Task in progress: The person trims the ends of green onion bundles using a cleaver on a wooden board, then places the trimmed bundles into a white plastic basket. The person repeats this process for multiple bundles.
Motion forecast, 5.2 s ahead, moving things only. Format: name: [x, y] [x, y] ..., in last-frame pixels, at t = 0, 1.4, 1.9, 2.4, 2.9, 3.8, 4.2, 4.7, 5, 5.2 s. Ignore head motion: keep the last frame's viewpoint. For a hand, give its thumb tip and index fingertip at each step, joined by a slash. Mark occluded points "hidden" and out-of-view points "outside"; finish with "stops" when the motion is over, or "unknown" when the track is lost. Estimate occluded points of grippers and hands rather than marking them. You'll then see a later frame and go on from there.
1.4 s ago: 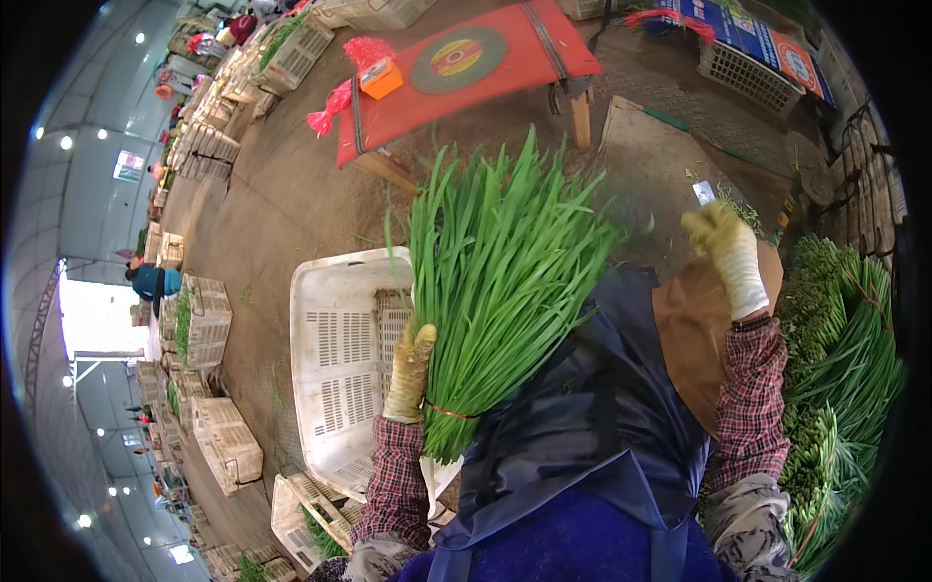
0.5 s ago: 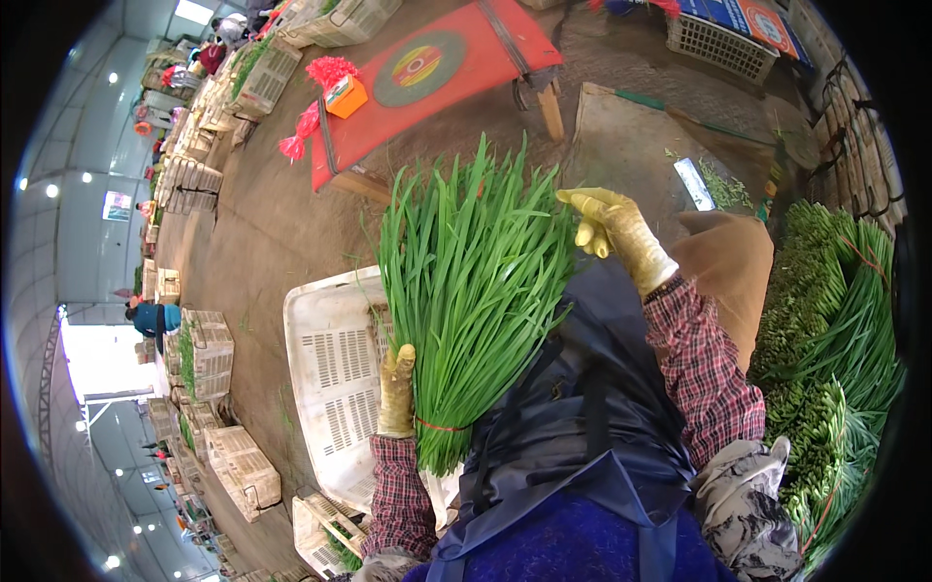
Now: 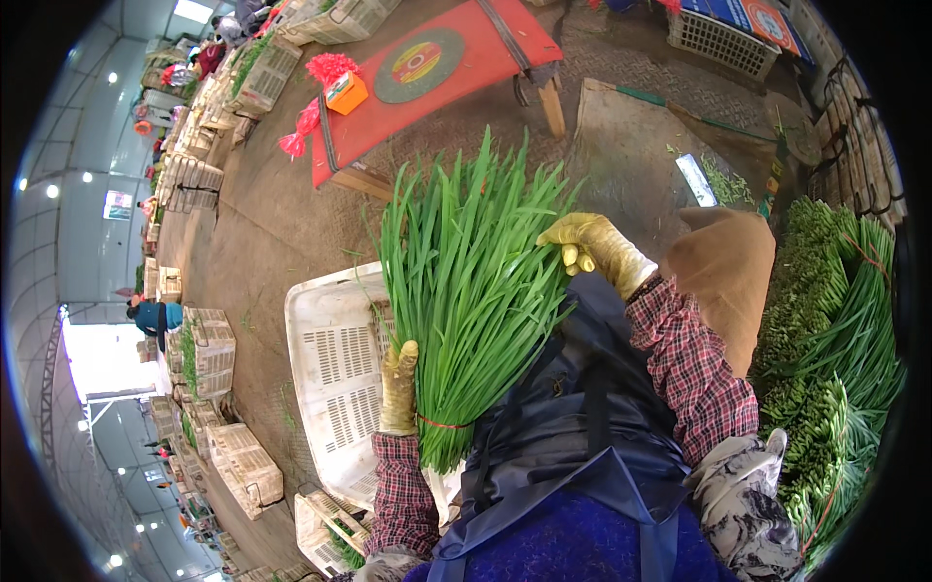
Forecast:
green onion bundle with red tie: [466, 303] [455, 288] [444, 288] [443, 287] [443, 290] [454, 286] stops
left hand: [413, 342]/[414, 325] [412, 318]/[423, 299] [410, 316]/[412, 297] [414, 319]/[414, 303] [404, 323]/[408, 311] [455, 340]/[397, 298] [440, 338]/[407, 300] [443, 349]/[386, 309] [469, 372]/[398, 320] [467, 381]/[396, 321]
right hand: [553, 228]/[545, 238] [648, 202]/[629, 193] [658, 160]/[639, 150] [478, 213]/[474, 214] [602, 127]/[586, 122] [478, 316]/[496, 323] [492, 326]/[499, 330] [484, 318]/[492, 324] [500, 311]/[499, 315] [495, 334]/[486, 322]

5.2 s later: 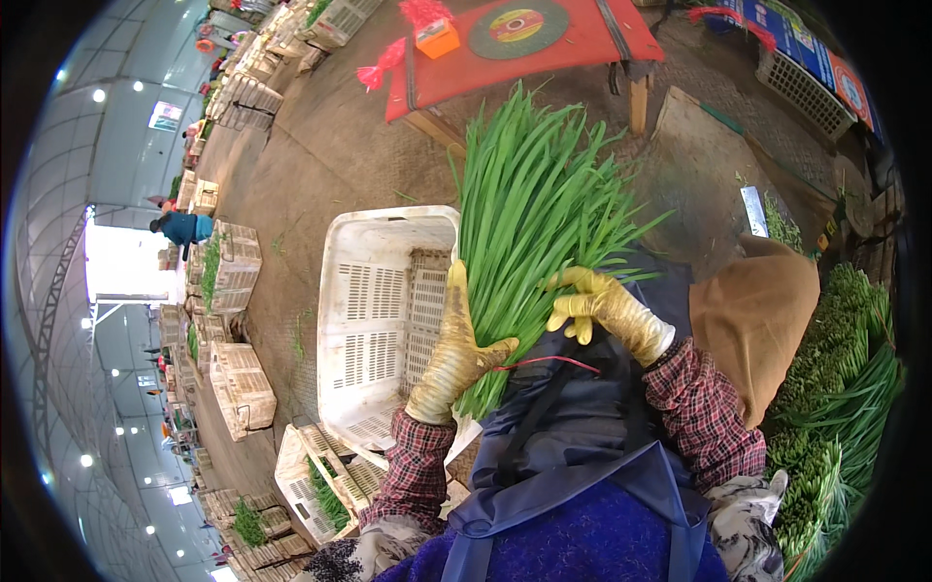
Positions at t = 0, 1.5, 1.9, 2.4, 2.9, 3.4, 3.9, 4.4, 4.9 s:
left hand: [514, 344]/[458, 265] [511, 327]/[461, 264] [503, 326]/[462, 269] [500, 326]/[461, 269] [518, 332]/[461, 264] [518, 327]/[468, 264] [489, 294]/[460, 250] [520, 362]/[461, 294] [502, 337]/[452, 291]
right hand: [558, 302]/[548, 289] [523, 289]/[526, 298] [539, 274]/[536, 284] [574, 283]/[573, 295] [563, 346]/[552, 365] [492, 392]/[490, 429] [644, 306]/[657, 290] [525, 298]/[515, 327] [484, 308]/[484, 333]

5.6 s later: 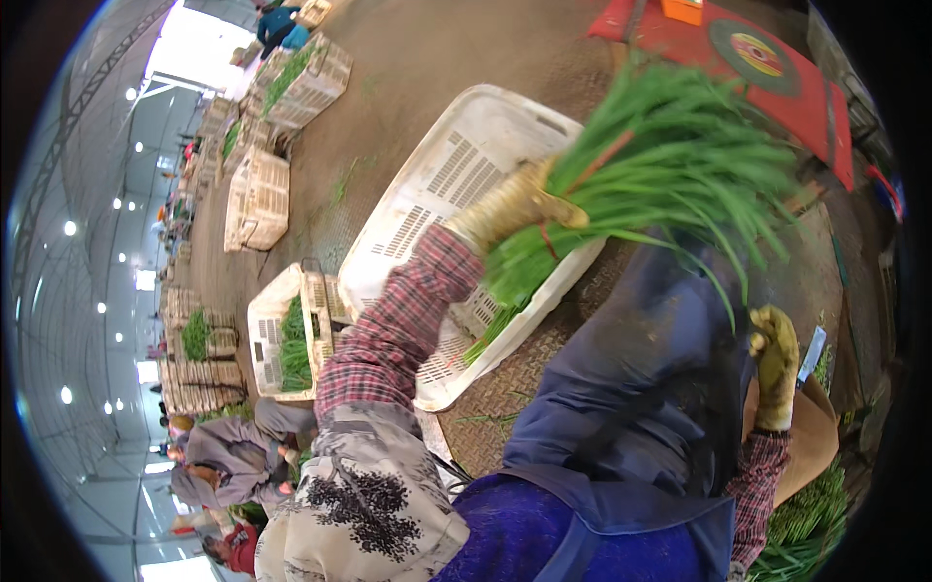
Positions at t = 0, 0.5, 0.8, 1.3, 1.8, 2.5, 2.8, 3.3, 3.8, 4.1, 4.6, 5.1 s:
green onion bundle with red tie: [619, 189] [492, 246] [506, 265] [514, 265] [514, 238] [517, 212] [517, 212] [517, 212] [517, 212] [517, 212] [517, 212] hidden
green onion bundle with red tie: hidden hidden hidden hidden hidden hidden hidden hidden outside outside hidden [764, 318]
left hand: [586, 225]/[580, 157] [479, 293]/[464, 261] [491, 320]/[478, 303] [498, 313]/[492, 292] [564, 226]/[559, 231] [538, 237]/[533, 236] [622, 190]/[617, 189] [736, 113]/[732, 93] [752, 79]/[754, 83] [827, 135]/[818, 144] [864, 373]/[860, 366] [755, 364]/[765, 341]
right hand: [794, 342]/[769, 308] [787, 352]/[780, 341] [801, 361]/[787, 348] [812, 346]/[803, 343] [811, 363]/[803, 360] [778, 351]/[769, 349] [775, 351]/[769, 344] unknown

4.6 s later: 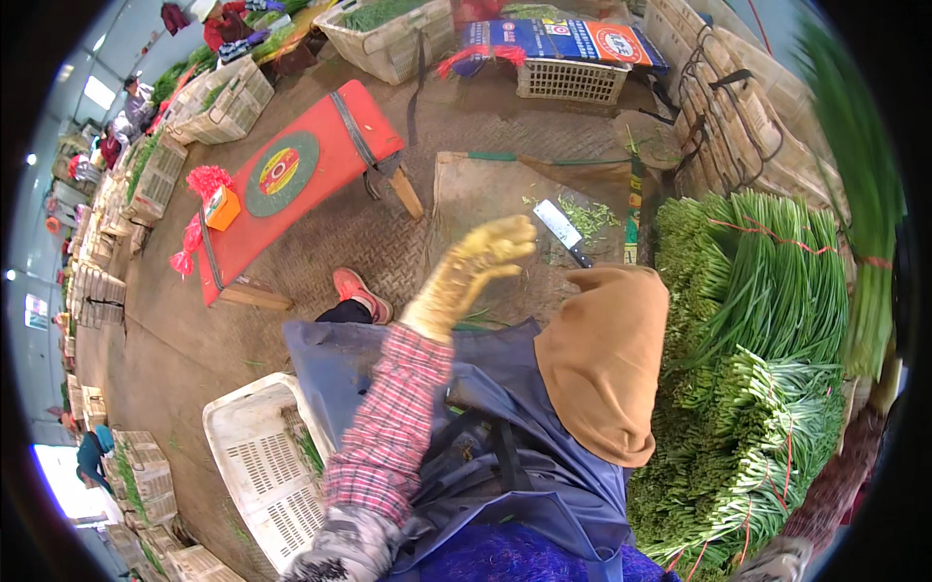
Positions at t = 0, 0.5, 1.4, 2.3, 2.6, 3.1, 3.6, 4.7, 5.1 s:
green onion bundle with red tie: [865, 211] [462, 305] [468, 265] [462, 261] [458, 271] [453, 273] [453, 258] [441, 258] [433, 251]
steel cleaver with black handle: [558, 224] [558, 224] [581, 223] [553, 270] [540, 281] [532, 285] [523, 260] [558, 230] [558, 230]
left hand: [504, 241]/[522, 222] [507, 320]/[494, 300] [513, 305]/[523, 292] [519, 276]/[514, 234] [522, 281]/[510, 248] [518, 276]/[511, 257] [492, 253]/[479, 217] [440, 301]/[488, 289] [372, 260]/[413, 240]
right hand: [891, 289]/[883, 265] [516, 293]/[496, 279] [576, 250]/[585, 242] [558, 302]/[560, 295] [555, 311]/[558, 310] [534, 312]/[536, 308] [536, 289]/[541, 292] [472, 235]/[479, 258] [512, 375]/[495, 389]

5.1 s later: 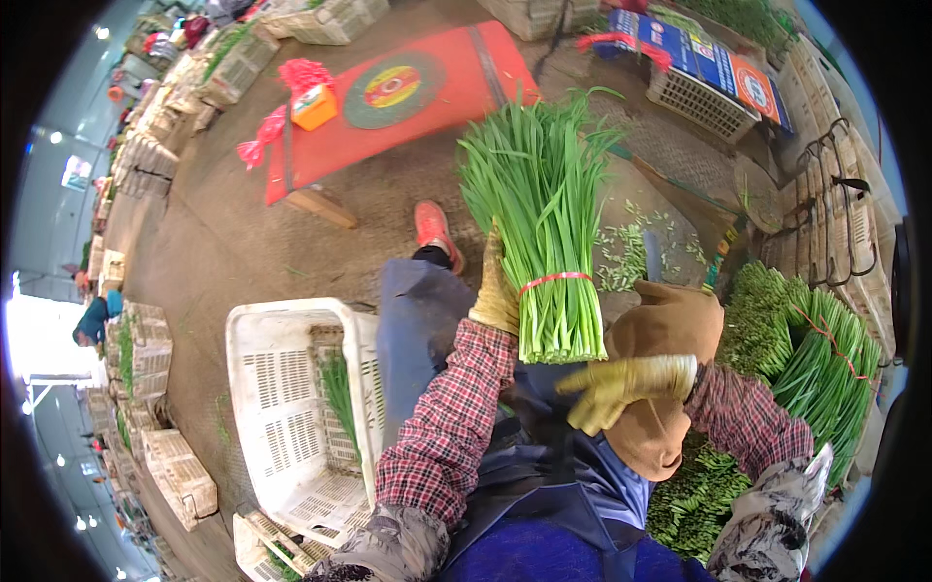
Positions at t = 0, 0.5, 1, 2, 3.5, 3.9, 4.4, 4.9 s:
green onion bundle with red tie: [546, 233] [381, 242] [386, 258] [407, 342] [402, 338] [400, 337] [398, 339] [413, 349]
left hand: [490, 224]/[533, 216] [333, 271]/[369, 246] [339, 287]/[368, 262] [364, 379]/[378, 361] [355, 374]/[374, 361] [352, 373]/[372, 362] [355, 377]/[368, 359] [368, 400]/[364, 375]
right hand: [598, 393]/[567, 396] [492, 383]/[496, 373] [468, 367]/[475, 368] [586, 298]/[578, 277] [546, 284]/[523, 277] [468, 327]/[470, 326] [538, 293]/[512, 296] [504, 334]/[488, 328]

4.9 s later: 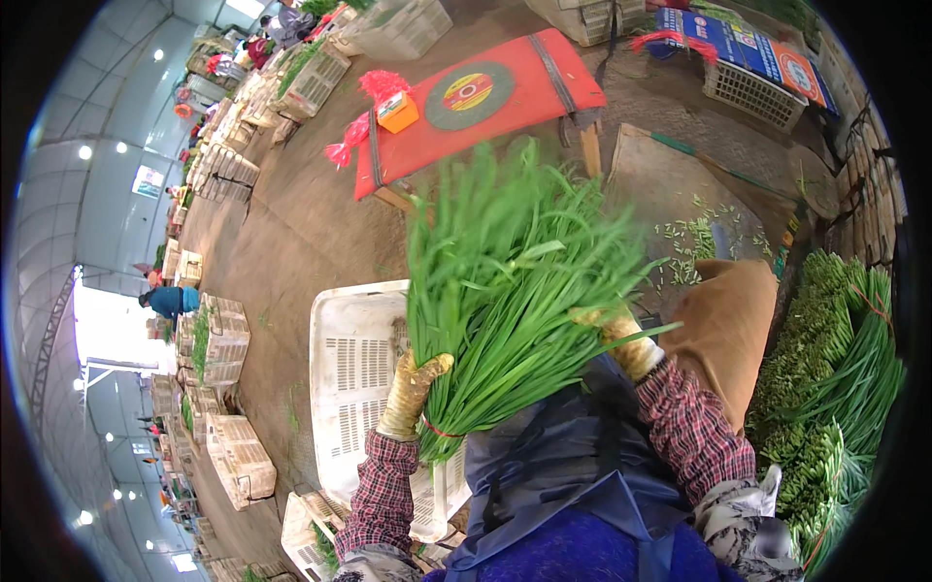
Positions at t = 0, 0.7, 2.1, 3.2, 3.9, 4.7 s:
green onion bundle with red tie: [498, 320] [497, 326] [504, 326] [530, 349] [528, 353] [515, 360]
left hand: [451, 360]/[450, 338] [454, 366]/[456, 351] [465, 368]/[461, 344] [520, 421]/[504, 348] [528, 433]/[532, 375] [534, 435]/[538, 375]
right hand: [585, 308]/[571, 303] [647, 224]/[628, 220] [621, 315]/[618, 303] [591, 306]/[593, 290] [704, 220]/[710, 207] [574, 275]/[579, 279]

